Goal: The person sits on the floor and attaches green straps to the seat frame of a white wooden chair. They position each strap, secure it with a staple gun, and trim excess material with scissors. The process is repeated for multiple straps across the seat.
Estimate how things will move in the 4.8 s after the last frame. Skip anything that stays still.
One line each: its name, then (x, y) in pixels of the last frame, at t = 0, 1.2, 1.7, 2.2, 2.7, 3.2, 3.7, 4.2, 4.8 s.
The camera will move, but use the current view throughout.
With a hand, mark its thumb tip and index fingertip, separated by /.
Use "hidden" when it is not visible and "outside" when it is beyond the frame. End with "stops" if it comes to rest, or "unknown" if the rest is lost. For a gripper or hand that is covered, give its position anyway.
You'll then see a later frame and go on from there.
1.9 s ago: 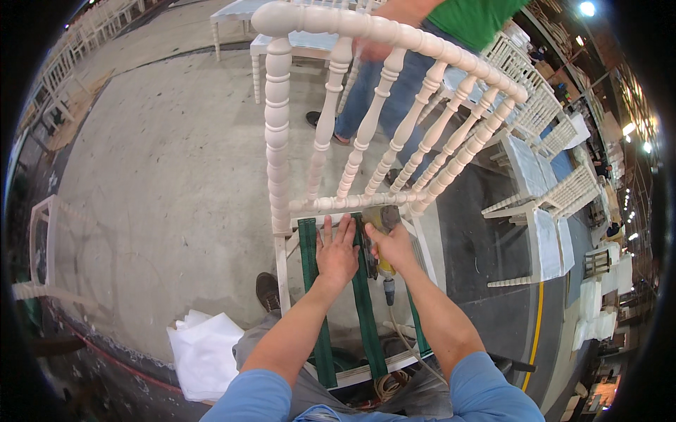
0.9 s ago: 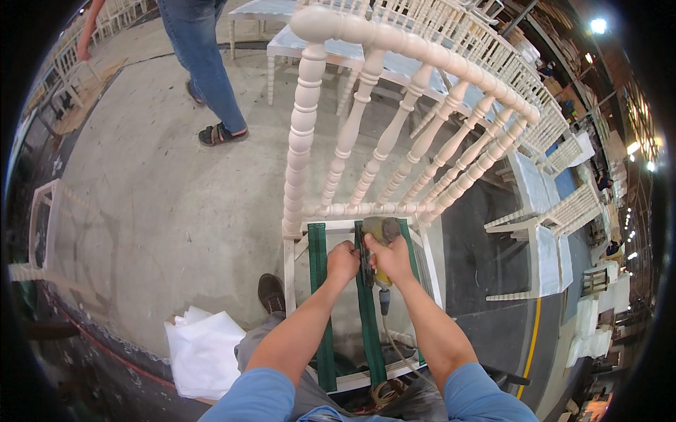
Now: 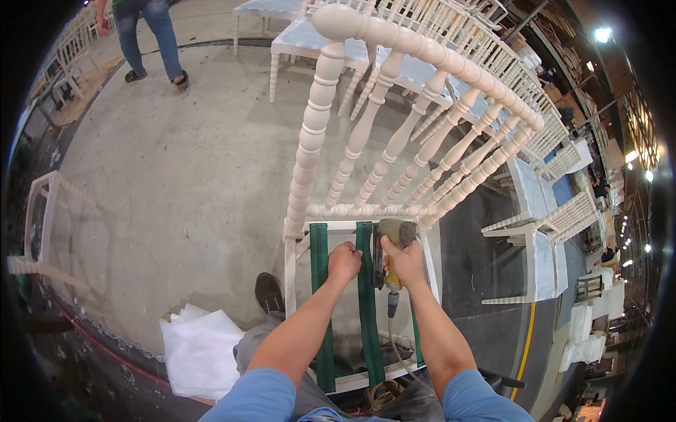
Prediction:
yellow pneumatic staple gun: (393, 251) outside (469, 414) hidden hidden hidden (469, 415) stops
green webbing strap: (369, 307) (360, 307) (365, 319) (370, 320) (360, 312) (353, 305) (372, 307) (364, 296) (357, 287)
left hand: (361, 251)/(354, 250) (375, 298)/(379, 301) (370, 374)/(378, 379) (373, 377)/(373, 370) (368, 372)/(364, 360) (369, 369)/(372, 370) (372, 395)/(369, 389) (375, 367)/(351, 351) (378, 371)/(352, 362)
right hand: (382, 236)/(382, 242) outside (471, 408)/(470, 403) (408, 373)/(408, 361) (375, 365)/(379, 355) (375, 350)/(369, 356) (367, 359)/(359, 365) (359, 381)/(365, 374) (352, 357)/(350, 349)

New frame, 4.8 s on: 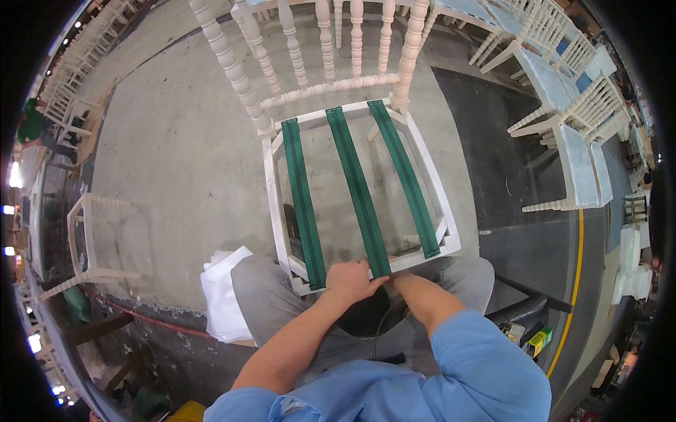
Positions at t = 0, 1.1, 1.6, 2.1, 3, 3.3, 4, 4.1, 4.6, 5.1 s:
green webbing strap: (359, 192) (356, 193) (351, 192) (345, 198) (322, 211) (322, 209) (325, 201) (323, 205) (359, 190) (357, 185)
left hand: (386, 277)/(361, 271) (382, 270)/(357, 266) (384, 271)/(357, 265) (380, 278)/(365, 265) (361, 269)/(364, 268) (372, 269)/(365, 274) (373, 266)/(369, 271) (370, 268)/(368, 271) (376, 259)/(377, 263) (380, 249)/(380, 256)
right hand: (374, 272)/(373, 264) (388, 250)/(366, 247) (389, 230)/(371, 229) (383, 245)/(370, 247) (370, 245)/(366, 252) (355, 229)/(352, 236) (331, 212)/(325, 222) (336, 221)/(326, 229) (376, 290)/(388, 297) (493, 347)/(501, 344)

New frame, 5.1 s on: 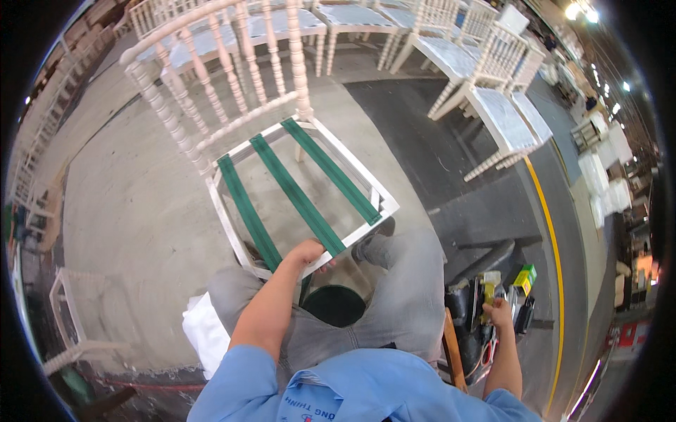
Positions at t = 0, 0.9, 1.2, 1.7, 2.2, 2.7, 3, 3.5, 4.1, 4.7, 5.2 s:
yellow pneumatic staple gun: (489, 296) (428, 257) (369, 255) (363, 252) (366, 260) (424, 263) (409, 261) (374, 258) (363, 253) (359, 258) (536, 278)
green webbing strap: (298, 197) (308, 193) (307, 194) (305, 193) (312, 192) (306, 195) (294, 196) (295, 193) stops
left hand: (335, 248)/(337, 255) (343, 246)/(345, 254) (339, 248)/(343, 257) (337, 249)/(343, 257) (343, 251)/(348, 258) (339, 263)/(337, 266) (348, 261)/(344, 260) (318, 228)/(325, 230) (326, 225)/(333, 226) (325, 224)/(333, 228) (335, 258)/(338, 248)
right hand: (483, 305)/(491, 300) (414, 250)/(416, 242) (352, 252)/(360, 251) (345, 251)/(356, 251) (352, 254)/(359, 256) (410, 241)/(409, 243) (394, 248)/(395, 253) (356, 251)/(363, 250) (346, 250)/(359, 249) (348, 251)/(356, 250) (526, 262)/(524, 262)

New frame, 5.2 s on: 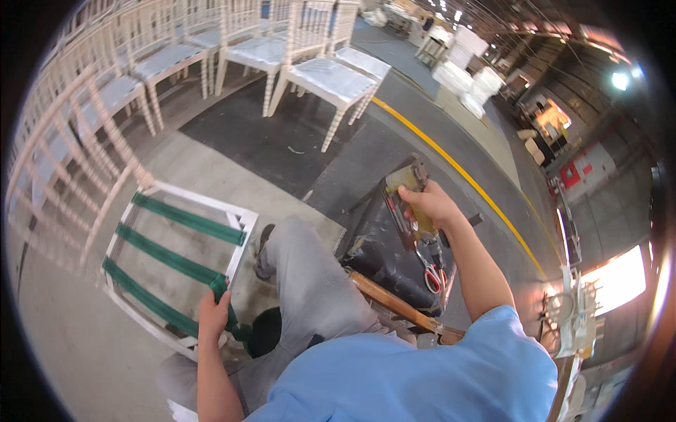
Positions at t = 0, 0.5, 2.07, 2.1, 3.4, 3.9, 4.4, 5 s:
yellow pneumatic staple gun: (413, 199) (397, 242) stops
red-handled scissors: (431, 272) (431, 272) (229, 261) (229, 261) (442, 270) (436, 274) (436, 274) hidden
green webbing strap: hidden hidden hidden hidden (246, 300) (270, 283) (243, 284) (258, 292)
left hand: (229, 296)/(227, 285) (223, 302)/(220, 288) (202, 284)/(214, 284) (203, 284)/(215, 285) (227, 291)/(237, 279) (270, 279)/(277, 265) (250, 316)/(258, 311) (291, 317)/(289, 310)
right hand: (395, 191)/(396, 193) (394, 235)/(393, 242) (254, 261)/(235, 260) (254, 261)/(236, 261) (434, 278)/(443, 265) (295, 292)/(278, 268) (246, 230)/(240, 227) (223, 261)/(222, 279)

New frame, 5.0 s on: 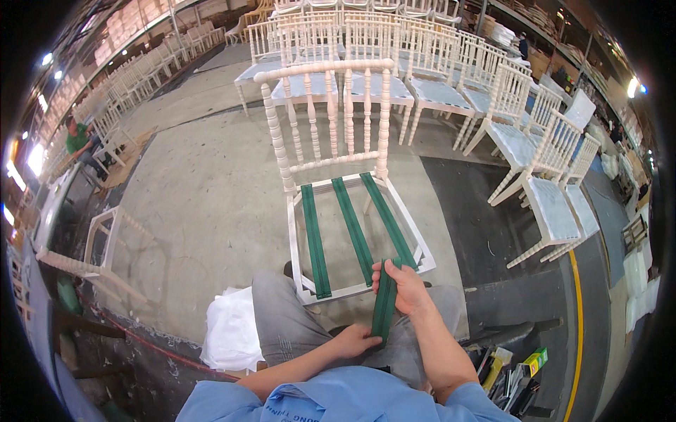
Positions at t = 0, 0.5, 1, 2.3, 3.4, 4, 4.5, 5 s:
green webbing strap: (384, 301) (334, 302) (354, 310) (351, 286) (344, 267) (345, 245) stops
left hand: (380, 337)/(383, 333) (319, 280)/(330, 278) (348, 297)/(359, 289) (333, 269)/(338, 272) (332, 254)/(329, 249) (325, 209)/(323, 203) (329, 214)/(323, 198) (331, 212)/(326, 195)
right hand: (389, 260)/(374, 269) (346, 310)/(344, 295) (364, 295)/(362, 284) (360, 290)/(361, 287) (346, 247)/(344, 242) (335, 201)/(336, 200) (325, 194)/(329, 196) (335, 191)/(337, 193)

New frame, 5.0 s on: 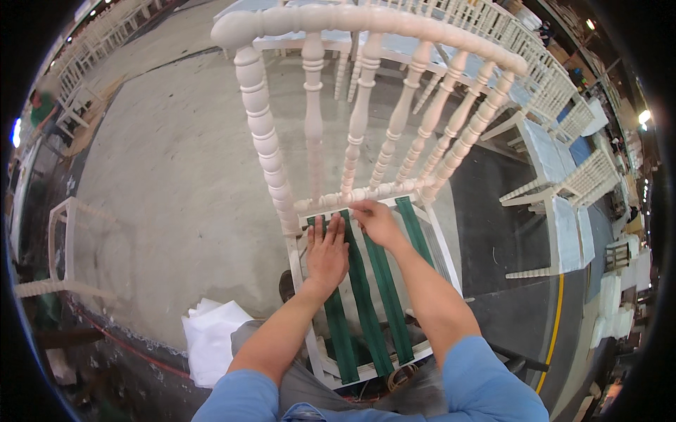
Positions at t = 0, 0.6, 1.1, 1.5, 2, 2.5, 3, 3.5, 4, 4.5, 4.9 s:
yellow pneumatic staple gun: hidden (487, 408) (491, 413) (497, 339) (369, 241) (364, 238) (366, 238) (357, 239) (359, 240) (371, 240) (525, 359)
right hand: (358, 213)/(359, 211) (484, 407)/(490, 405) (485, 411)/(499, 398) (493, 327)/(494, 314) (356, 227)/(361, 231) (350, 224)/(355, 229) (351, 225)/(357, 232) (345, 227)/(351, 234) (346, 228)/(353, 234) (360, 226)/(363, 227) (521, 344)/(521, 334)

